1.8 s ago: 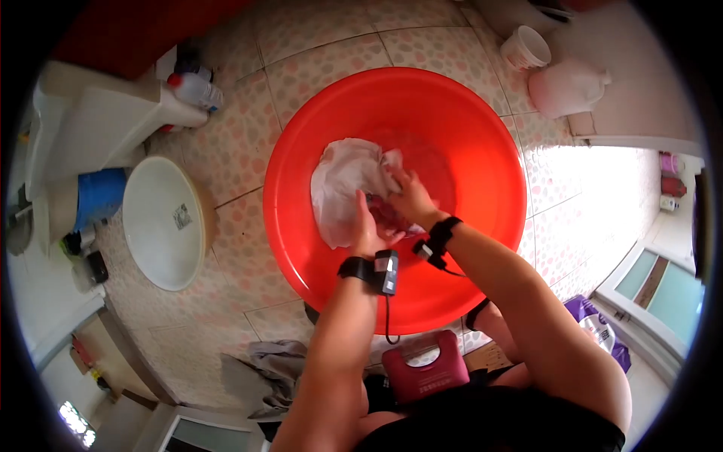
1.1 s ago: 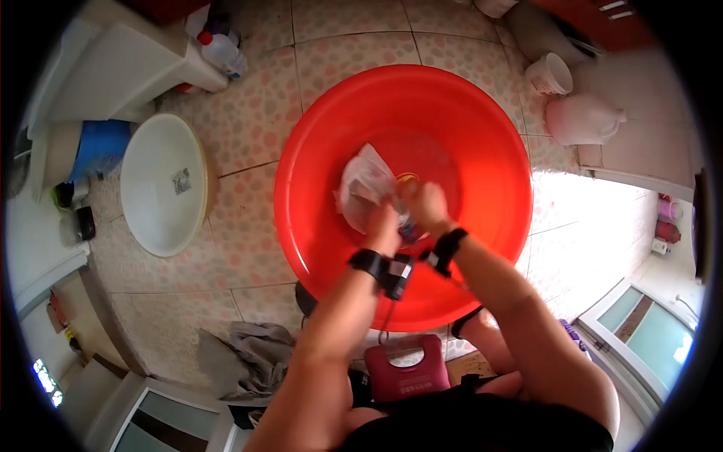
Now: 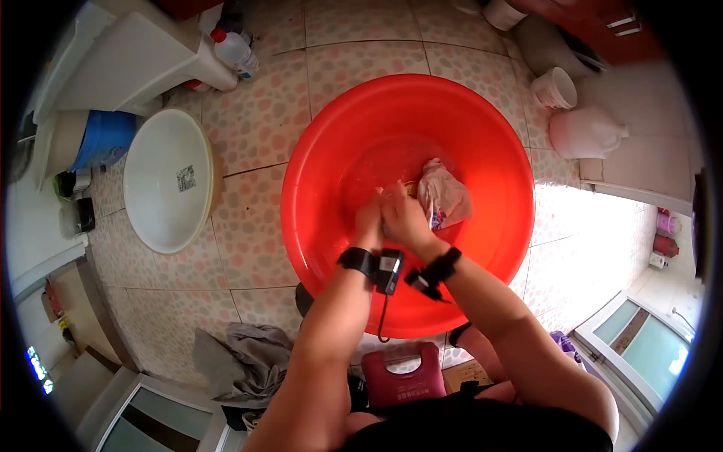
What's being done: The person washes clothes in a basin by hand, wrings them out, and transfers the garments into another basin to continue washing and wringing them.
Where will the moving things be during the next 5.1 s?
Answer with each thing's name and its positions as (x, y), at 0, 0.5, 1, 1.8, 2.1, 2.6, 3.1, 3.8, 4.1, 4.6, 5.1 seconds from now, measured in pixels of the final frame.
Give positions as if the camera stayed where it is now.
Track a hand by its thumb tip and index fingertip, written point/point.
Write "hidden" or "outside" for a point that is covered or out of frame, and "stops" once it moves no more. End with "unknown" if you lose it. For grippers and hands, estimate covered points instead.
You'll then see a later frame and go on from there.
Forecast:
white T-shirt with pink and blue lettering: (435, 198) (418, 207) (409, 190) (417, 203) (398, 182) (391, 189) (384, 190) (386, 185) (388, 187) (389, 176) (396, 198)
left hand: (377, 191)/(389, 198) (389, 177)/(397, 188) (356, 183)/(369, 185) (383, 179)/(391, 184) (343, 161)/(352, 160) (397, 211)/(399, 212) (383, 212)/(412, 218) (400, 201)/(412, 213) (418, 210)/(421, 212) (390, 194)/(399, 205) (402, 190)/(408, 187)
right hand: (385, 199)/(390, 188) (411, 169)/(418, 163) (374, 176)/(378, 158) (398, 172)/(406, 173) (446, 162)/(450, 153) (432, 208)/(428, 193) (406, 225)/(409, 210) (414, 194)/(420, 190) (424, 205)/(429, 188) (421, 205)/(431, 182) (408, 202)/(411, 190)

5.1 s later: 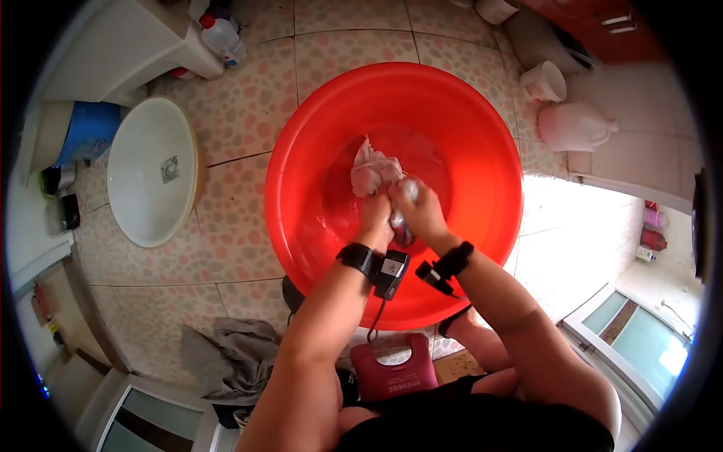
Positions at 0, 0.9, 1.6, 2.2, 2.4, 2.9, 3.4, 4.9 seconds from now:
white T-shirt with pink and blue lettering: (385, 186) (368, 182) (380, 186) (377, 181) (370, 188) (388, 199) (391, 191) (403, 181)
left hand: (391, 178)/(396, 175) (371, 181)/(380, 186) (379, 173)/(393, 172) (356, 185)/(353, 192) (355, 172)/(371, 175) (377, 172)/(390, 170) (370, 191)/(360, 191) (359, 168)/(349, 149)
right hand: (397, 190)/(400, 178) (403, 195)/(414, 165) (394, 185)/(395, 176) (407, 180)/(423, 153) (384, 210)/(387, 182) (388, 178)/(389, 175) (432, 173)/(440, 155) (455, 184)/(457, 176)

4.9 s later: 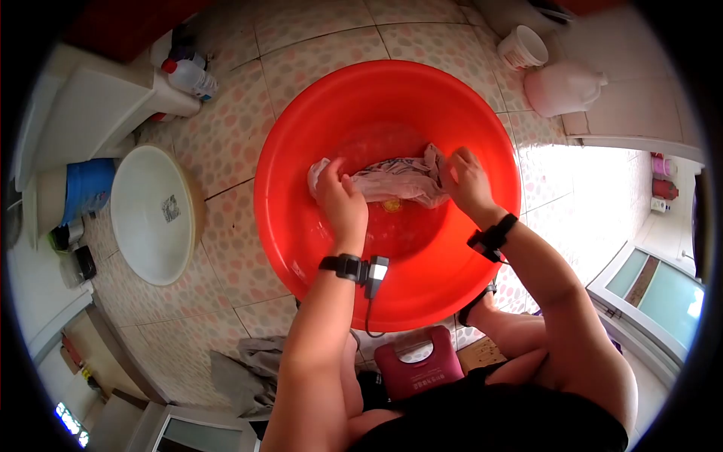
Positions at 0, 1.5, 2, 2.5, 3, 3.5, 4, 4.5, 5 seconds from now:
white T-shirt with pink and blue lettering: (390, 181) (412, 177) (444, 182) (471, 165) (629, 126) (444, 207) (405, 233) (393, 250) (387, 256)
left hand: (342, 177)/(329, 160) (337, 158)/(346, 162) (392, 179)/(402, 168) (367, 138)/(354, 130) unknown
right hand: (444, 174)/(445, 165) (478, 132)/(461, 130) (521, 129)/(513, 127) (527, 130)/(512, 119) unknown

